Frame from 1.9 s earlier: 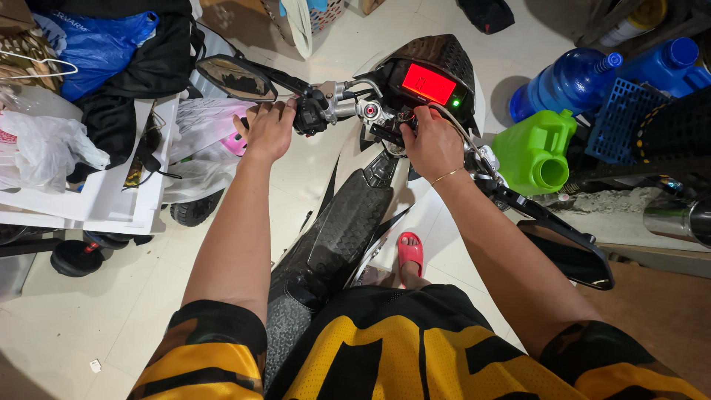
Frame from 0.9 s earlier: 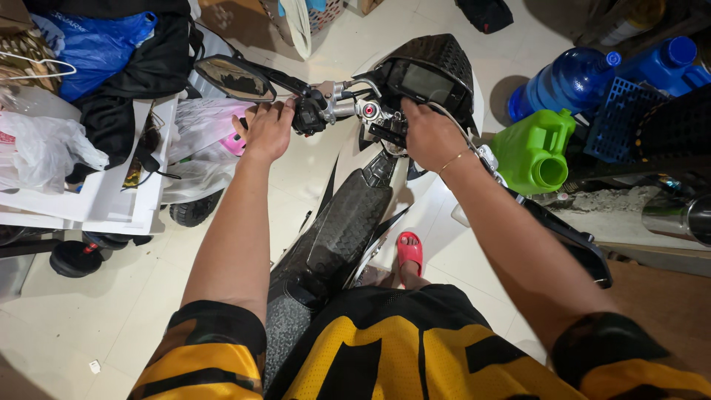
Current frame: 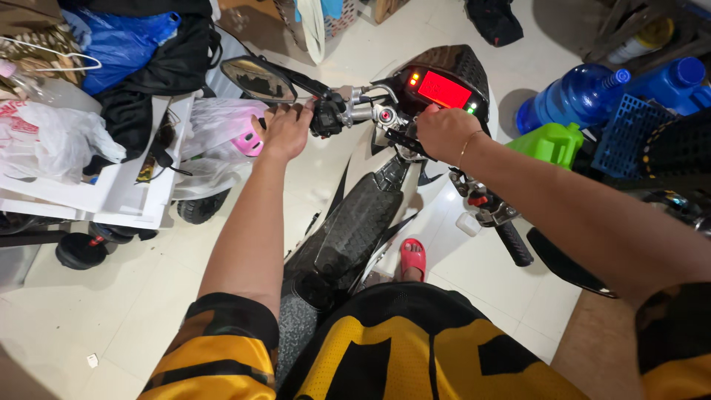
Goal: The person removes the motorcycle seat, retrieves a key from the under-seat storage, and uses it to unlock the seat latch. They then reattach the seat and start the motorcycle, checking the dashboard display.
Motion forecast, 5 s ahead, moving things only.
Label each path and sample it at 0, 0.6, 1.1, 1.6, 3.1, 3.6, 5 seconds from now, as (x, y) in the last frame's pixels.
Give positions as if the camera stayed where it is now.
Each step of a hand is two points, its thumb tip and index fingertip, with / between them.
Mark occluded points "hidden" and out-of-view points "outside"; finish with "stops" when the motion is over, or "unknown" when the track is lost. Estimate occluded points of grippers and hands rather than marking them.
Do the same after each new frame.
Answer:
right hand: (429, 132)/(433, 126) (423, 142)/(429, 112) (414, 155)/(433, 112) stops

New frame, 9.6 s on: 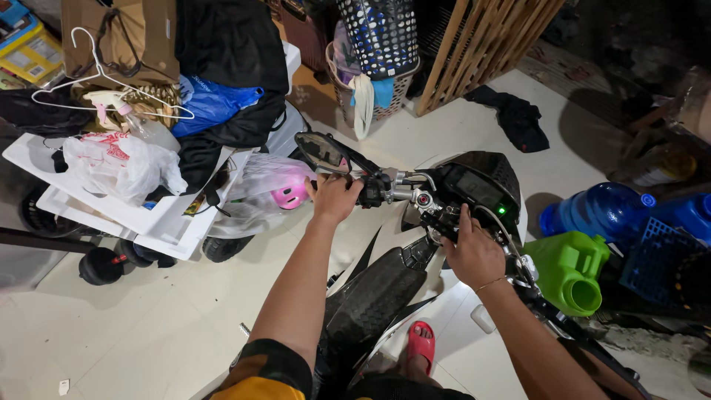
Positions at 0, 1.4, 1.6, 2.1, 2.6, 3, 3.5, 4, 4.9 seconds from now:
left hand: (359, 182)/(353, 186) (362, 176)/(354, 185) (361, 177)/(354, 185) (360, 179)/(354, 185) (357, 182)/(349, 182) (361, 178)/(349, 179) (371, 206)/(349, 178) (365, 192)/(354, 180) (358, 186)/(350, 182)
right hand: (444, 242)/(468, 204) (447, 242)/(471, 204) (447, 242)/(471, 204) (448, 241)/(472, 204) (448, 244)/(473, 205) (449, 245)/(475, 205) (450, 245)/(475, 208) (455, 253)/(472, 214) (455, 251)/(472, 210)

